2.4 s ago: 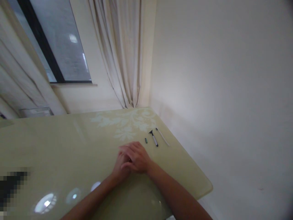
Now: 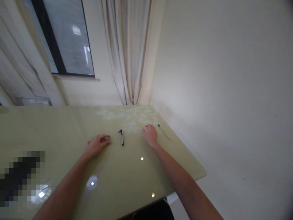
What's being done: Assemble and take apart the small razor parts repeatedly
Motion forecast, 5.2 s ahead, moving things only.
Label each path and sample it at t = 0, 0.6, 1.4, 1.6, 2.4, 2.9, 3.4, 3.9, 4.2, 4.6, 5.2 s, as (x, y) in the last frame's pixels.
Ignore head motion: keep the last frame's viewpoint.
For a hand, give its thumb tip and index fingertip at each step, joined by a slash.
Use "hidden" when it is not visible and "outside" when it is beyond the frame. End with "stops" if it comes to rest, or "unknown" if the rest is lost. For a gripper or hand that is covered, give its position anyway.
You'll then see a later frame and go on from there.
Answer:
silver and black razor handle: (122, 138) (122, 138) (119, 137) (119, 136) (117, 140) (117, 140) (117, 140) (117, 140) (117, 136) (135, 129) (136, 144)
white toothbrush: (164, 132) (139, 130) (131, 136) stops
green razor cartridge: (120, 130) (120, 130) (117, 131) (117, 132) (116, 131) (116, 131) (116, 131) (116, 131) (117, 129) (135, 120) (130, 143)
left hand: (110, 140)/(109, 137) (110, 139)/(108, 135) (123, 145)/(125, 144) (121, 145)/(124, 145) (109, 135)/(108, 134) (108, 140)/(107, 136) (110, 137)/(109, 143) (123, 144)/(114, 149) (118, 140)/(114, 147) (130, 146)/(128, 148) (132, 147)/(132, 137)
right hand: (144, 129)/(144, 127) (142, 134)/(139, 132) (129, 141)/(128, 138) (128, 142)/(126, 139) (132, 136)/(131, 137) (132, 135)/(131, 140) (132, 134)/(131, 139) (131, 135)/(130, 140) (132, 132)/(130, 136) (132, 127)/(130, 134) (136, 141)/(140, 151)

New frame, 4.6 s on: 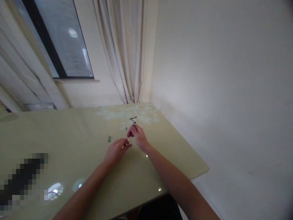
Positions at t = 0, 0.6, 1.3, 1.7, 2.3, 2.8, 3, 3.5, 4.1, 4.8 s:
green razor cartridge: (109, 139) (109, 139) (109, 139) (109, 139) (109, 139) (109, 139) (109, 139) (109, 139) (126, 136) (133, 143)
silver and black razor handle: (134, 127) (135, 141) (135, 142) (137, 140) (159, 123) (162, 123) (160, 123) (147, 127) (138, 134) (138, 136)
green razor cartridge: (133, 118) (129, 141) (130, 142) (127, 140) (152, 129) stops
left hand: (130, 143)/(128, 146) (131, 145)/(131, 135) (132, 148)/(132, 139) (130, 144)/(129, 136) (153, 133)/(151, 128) (152, 133)/(150, 128) (152, 133)/(150, 128) (110, 142)/(107, 134) (126, 139)/(126, 133) (134, 147)/(134, 138)
right hand: (130, 125)/(129, 132) (135, 139)/(140, 149) (134, 141)/(143, 149) (137, 135)/(142, 147) (161, 119)/(157, 128) (164, 119)/(160, 127) (163, 119)/(159, 127) (149, 123)/(145, 132) (134, 137)/(132, 141) (133, 142)/(134, 146)

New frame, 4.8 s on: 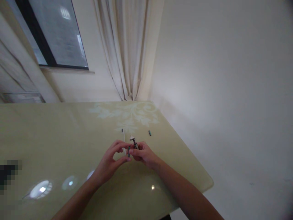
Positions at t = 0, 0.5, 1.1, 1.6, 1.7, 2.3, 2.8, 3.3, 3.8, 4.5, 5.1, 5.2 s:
green razor cartridge: (129, 152) (123, 145) (123, 146) (123, 146) (123, 146) (124, 147) (123, 148) (124, 146) (123, 143) (153, 126) stops
silver and black razor handle: (135, 144) (129, 146) (129, 148) (128, 148) (128, 148) (128, 148) (128, 147) (128, 145) (134, 145) (157, 130) (157, 133) (157, 133)
left hand: (130, 156)/(131, 145) (124, 149)/(126, 140) (125, 151)/(126, 140) (125, 151)/(126, 141) (125, 151)/(126, 141) (125, 152)/(126, 141) (127, 152)/(127, 142) (126, 151)/(125, 142) (125, 147)/(125, 140) (129, 151)/(121, 156) (122, 150)/(118, 158) (121, 149)/(117, 156)
right hand: (129, 151)/(131, 153) (132, 145)/(129, 158) (130, 149)/(127, 160) (131, 148)/(127, 159) (130, 149)/(127, 160) (130, 149)/(126, 160) (130, 149)/(125, 160) (130, 146)/(127, 156) (128, 148)/(129, 148) (155, 129)/(155, 132) stops

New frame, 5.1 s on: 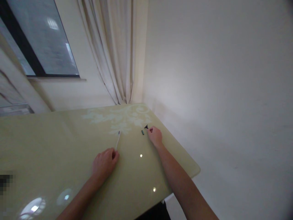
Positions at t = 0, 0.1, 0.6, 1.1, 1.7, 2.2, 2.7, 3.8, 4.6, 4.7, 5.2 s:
white toothbrush: (117, 143) (117, 142) (151, 123) (156, 116) (117, 130) (105, 125) (104, 125) (108, 130) (104, 134) (108, 131) (104, 136)
green razor cartridge: (142, 132) (142, 132) (141, 132) (140, 133) (116, 145) (115, 147) (112, 146) (111, 146) stops
left hand: (117, 151)/(114, 159) (115, 150)/(113, 158) (140, 137)/(141, 141) (141, 134)/(141, 132) (117, 149)/(114, 142) (118, 150)/(115, 141) (114, 149)/(112, 141) (111, 148)/(111, 140) stops
right hand: (148, 129)/(149, 131) (148, 129)/(150, 131) (146, 122)/(142, 130) (152, 119)/(148, 129) (122, 141)/(128, 148) (115, 144)/(116, 150) (122, 139)/(121, 146) (123, 144)/(122, 152) stops

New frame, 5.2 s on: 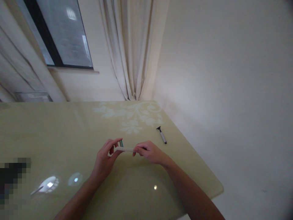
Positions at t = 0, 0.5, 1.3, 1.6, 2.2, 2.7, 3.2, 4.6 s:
white toothbrush: (129, 150) (131, 147) (133, 143) (135, 141) (133, 144) (128, 150) (131, 147) (134, 146)

